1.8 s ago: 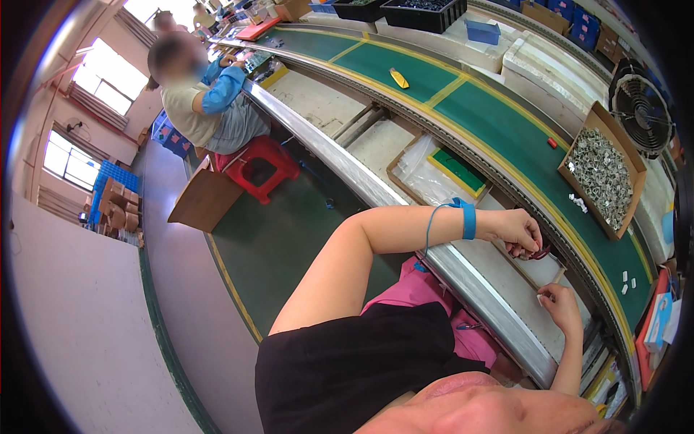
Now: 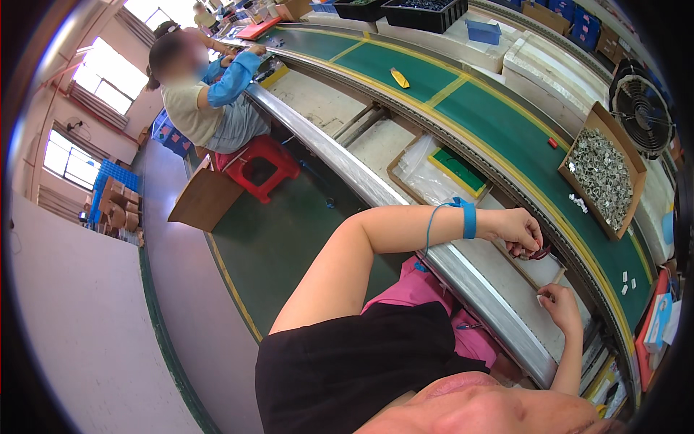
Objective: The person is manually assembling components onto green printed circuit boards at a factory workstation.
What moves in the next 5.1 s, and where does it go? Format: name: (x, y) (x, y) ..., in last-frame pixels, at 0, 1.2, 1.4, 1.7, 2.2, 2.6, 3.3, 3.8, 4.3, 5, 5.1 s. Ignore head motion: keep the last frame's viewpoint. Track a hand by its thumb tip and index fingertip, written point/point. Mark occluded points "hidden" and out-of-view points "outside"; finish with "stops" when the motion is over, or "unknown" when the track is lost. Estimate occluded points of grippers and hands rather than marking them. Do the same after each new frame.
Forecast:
right hand: (542, 302)/(543, 294) (543, 301)/(543, 294) (544, 300)/(544, 293) (543, 301)/(543, 293) (542, 301)/(543, 293) (542, 302)/(543, 293) (543, 300)/(544, 293) (528, 282)/(528, 266) (431, 332)/(426, 297) (503, 332)/(513, 315) (492, 324)/(500, 310)

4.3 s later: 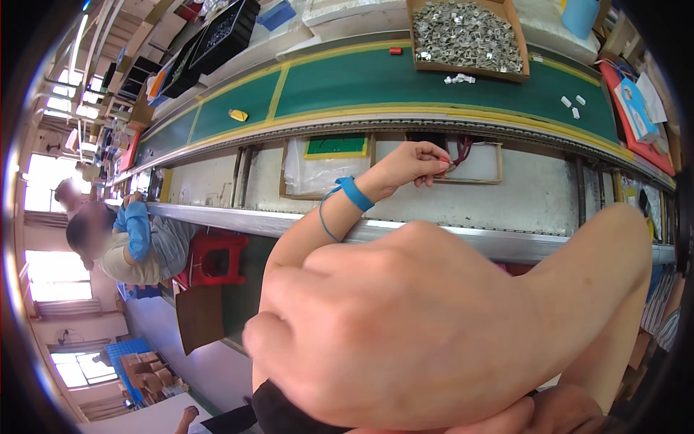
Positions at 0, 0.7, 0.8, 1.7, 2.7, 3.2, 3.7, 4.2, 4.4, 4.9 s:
green printed circuit board: hidden hidden hidden hidden (131, 191) (131, 191) (131, 191) (131, 191) (131, 191) (201, 165)
red capacitor: (445, 161) (456, 155) (446, 154) (458, 153) (457, 153) (456, 154) (420, 133) (379, 113) (245, 121) hidden
long white connector: hidden hidden hidden (506, 170) (493, 208) (494, 210) (495, 210) (497, 200) (498, 197) (497, 178)
right hand: (269, 372)/(247, 347) (338, 346)/(311, 337) (344, 331)/(312, 329) (508, 164)/(503, 157) (499, 207)/(494, 203) (500, 210)/(496, 207) (500, 210)/(495, 207) (503, 201)/(499, 197) (502, 197)/(498, 193) (503, 176)/(500, 173)

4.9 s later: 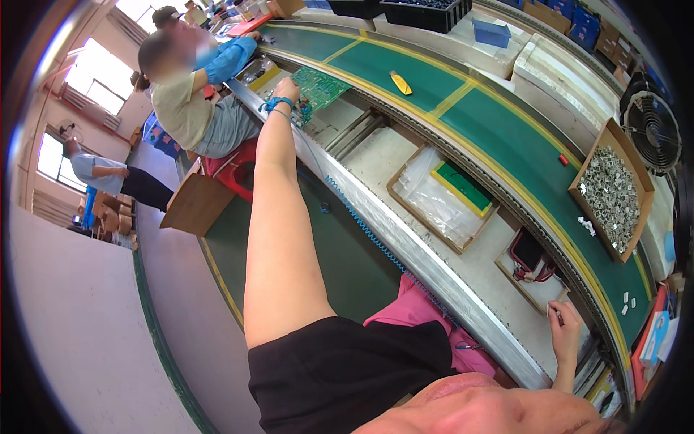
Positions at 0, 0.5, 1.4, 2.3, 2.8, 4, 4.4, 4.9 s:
green printed circuit board: (313, 92) (331, 99) (543, 298) (533, 294) stops
red capacitor: hidden hidden hidden hidden hidden (557, 214) (551, 224) (548, 232)
long white connector: (549, 309) (548, 313) (582, 295) (580, 280) (582, 288) stops
long white connector: hidden hidden hidden hidden (606, 293) (551, 238) (548, 240) (551, 245)
left hand: (296, 87)/(293, 85) (318, 94)/(314, 94) (575, 268)/(579, 258) (577, 265)/(580, 262) (572, 272)/(575, 268) (547, 209)/(550, 202) (542, 220)/(548, 214) (541, 230)/(546, 225)
right hand: (553, 311)/(552, 307) (551, 314)/(552, 309) (580, 297)/(582, 291) (574, 284)/(575, 277) (597, 289)/(600, 274) (550, 239)/(553, 235) (551, 244)/(553, 244) (565, 258)/(569, 251)

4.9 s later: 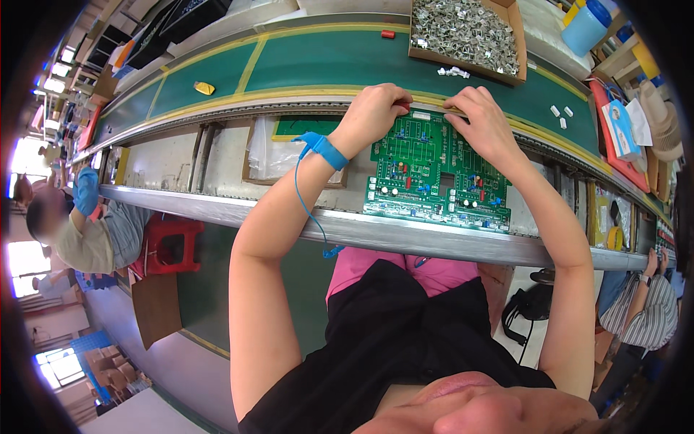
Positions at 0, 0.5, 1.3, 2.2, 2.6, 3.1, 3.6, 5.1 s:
red capacitor: (403, 106) (410, 109) (420, 113) (420, 113) (420, 113) (420, 113) (420, 113) hidden
short white connector: (563, 123) (563, 123) (558, 121) (505, 203) (506, 203) (506, 205) (502, 209) (500, 208)
small white connector: hidden hidden (441, 65) (458, 105) (470, 132) (485, 155) (490, 171) hidden
left hand: (405, 109)/(409, 102) (426, 102)/(428, 88) (437, 57)/(439, 63) (458, 100)/(460, 96) (470, 130)/(470, 124) (481, 159)/(476, 153) (486, 174)/(485, 168) (464, 92)/(465, 80)
right hand: (452, 117)/(452, 108) (513, 110)/(512, 103) (563, 124)/(563, 119) (508, 208)/(503, 198) (509, 208)/(504, 200) (509, 210)/(504, 201) (504, 214)/(500, 206) (503, 214)/(500, 206)

